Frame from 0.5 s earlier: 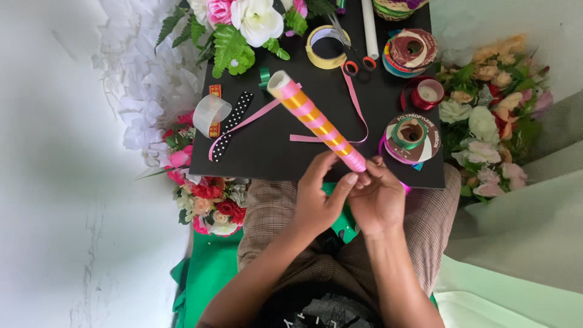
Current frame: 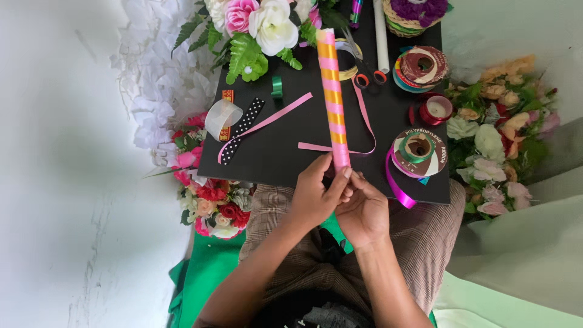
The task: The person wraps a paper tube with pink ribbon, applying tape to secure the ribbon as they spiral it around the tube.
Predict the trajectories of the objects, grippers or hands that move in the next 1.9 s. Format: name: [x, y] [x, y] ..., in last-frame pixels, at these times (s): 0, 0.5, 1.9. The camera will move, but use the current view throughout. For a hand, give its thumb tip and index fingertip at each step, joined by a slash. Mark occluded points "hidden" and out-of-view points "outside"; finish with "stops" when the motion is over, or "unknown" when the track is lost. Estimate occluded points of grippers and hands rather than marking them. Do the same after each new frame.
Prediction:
left hand: [345, 167]/[345, 155] [345, 162]/[346, 154] [326, 179]/[341, 165]
right hand: [353, 177]/[358, 178] [349, 172]/[355, 175] [363, 155]/[360, 141]

